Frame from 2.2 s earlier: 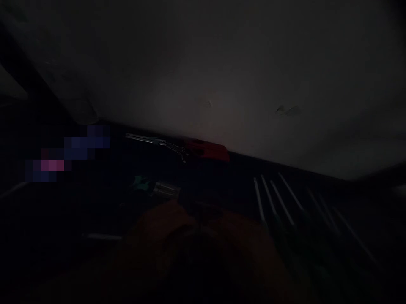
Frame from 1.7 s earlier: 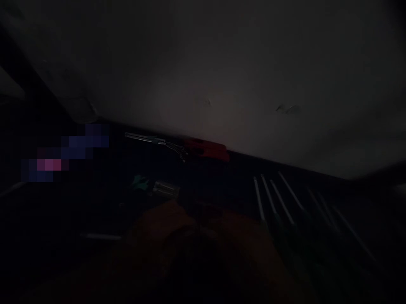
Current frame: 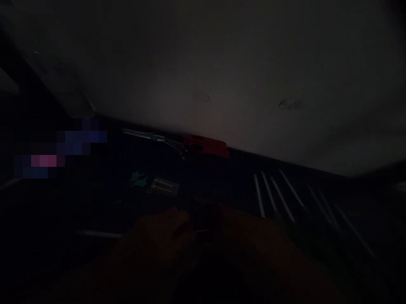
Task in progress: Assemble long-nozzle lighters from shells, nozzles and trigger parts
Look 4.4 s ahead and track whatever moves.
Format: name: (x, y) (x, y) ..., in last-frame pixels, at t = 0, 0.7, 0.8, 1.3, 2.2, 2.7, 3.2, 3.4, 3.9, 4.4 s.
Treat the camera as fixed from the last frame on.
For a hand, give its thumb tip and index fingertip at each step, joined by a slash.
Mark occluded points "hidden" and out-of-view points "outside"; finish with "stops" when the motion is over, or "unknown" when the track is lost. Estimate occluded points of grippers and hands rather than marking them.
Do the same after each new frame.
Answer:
red lighter shell with wire: (209, 213) (211, 212) (210, 212) (211, 211) (218, 212) (218, 212) (218, 212) (218, 211) stops
left hand: (194, 241)/(195, 240) (197, 249)/(198, 229) (198, 252)/(201, 227) (194, 245)/(190, 249) (196, 259)/(195, 257) (192, 260)/(199, 250) (196, 267)/(196, 256) (194, 264)/(195, 258) (196, 253)/(192, 252) (187, 245)/(191, 235)
right hand: (214, 245)/(213, 235) (218, 238)/(215, 227) (217, 239)/(215, 228) (212, 211)/(210, 208) (195, 141)/(186, 146) (189, 143)/(185, 146) (187, 145)/(186, 144) (194, 158)/(187, 159) (235, 215)/(223, 207) (239, 217)/(231, 210)

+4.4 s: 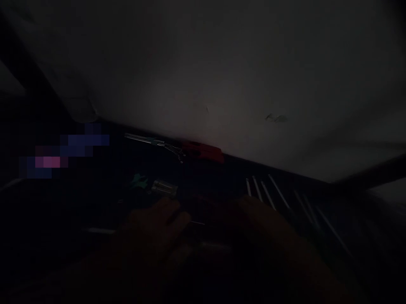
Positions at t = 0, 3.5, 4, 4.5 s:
red lighter shell with wire: (213, 210) (196, 232) stops
left hand: (186, 238)/(189, 231) (166, 228)/(162, 226) (172, 224)/(176, 208) (162, 226)/(165, 228)
right hand: (232, 218)/(225, 212) (205, 248)/(202, 233) (194, 258)/(202, 252) (209, 236)/(205, 226)

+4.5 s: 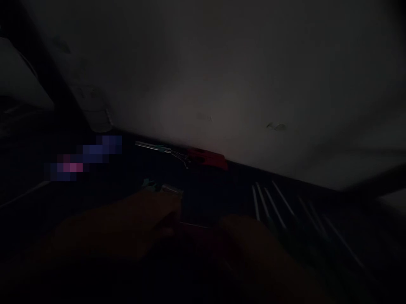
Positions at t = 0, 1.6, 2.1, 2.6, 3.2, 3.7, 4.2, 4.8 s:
red lighter shell with wire: (202, 236) (227, 223) (227, 228) (238, 235) (227, 208) (247, 203) (252, 194) (358, 203)
left hand: (170, 227)/(173, 229) (172, 209)/(190, 203) unknown
right hand: (214, 238)/(211, 229) (215, 221)/(217, 229) (214, 223)/(215, 235) (243, 244)/(226, 222) (227, 219)/(222, 210) (255, 196)/(244, 201) (288, 181)/(234, 188) (380, 180)/(350, 204)

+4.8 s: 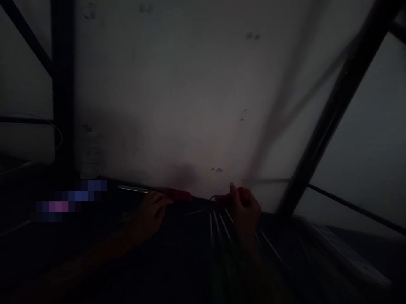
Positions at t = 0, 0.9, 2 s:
red lighter shell with wire: (233, 198) (199, 231) (197, 230)
left hand: (165, 204)/(174, 202) (172, 219)/(173, 217) (145, 195)/(146, 189)
right hand: (232, 185)/(235, 202) (184, 241)/(196, 239) (187, 222)/(192, 236)

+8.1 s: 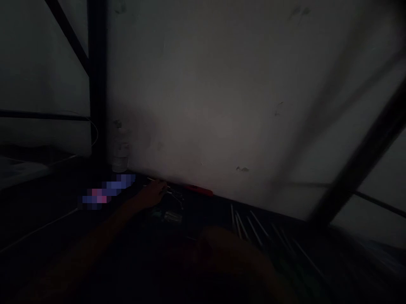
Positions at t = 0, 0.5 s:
red lighter shell with wire: (192, 249) (203, 218)
right hand: (194, 258)/(191, 244) (205, 223)/(204, 223)

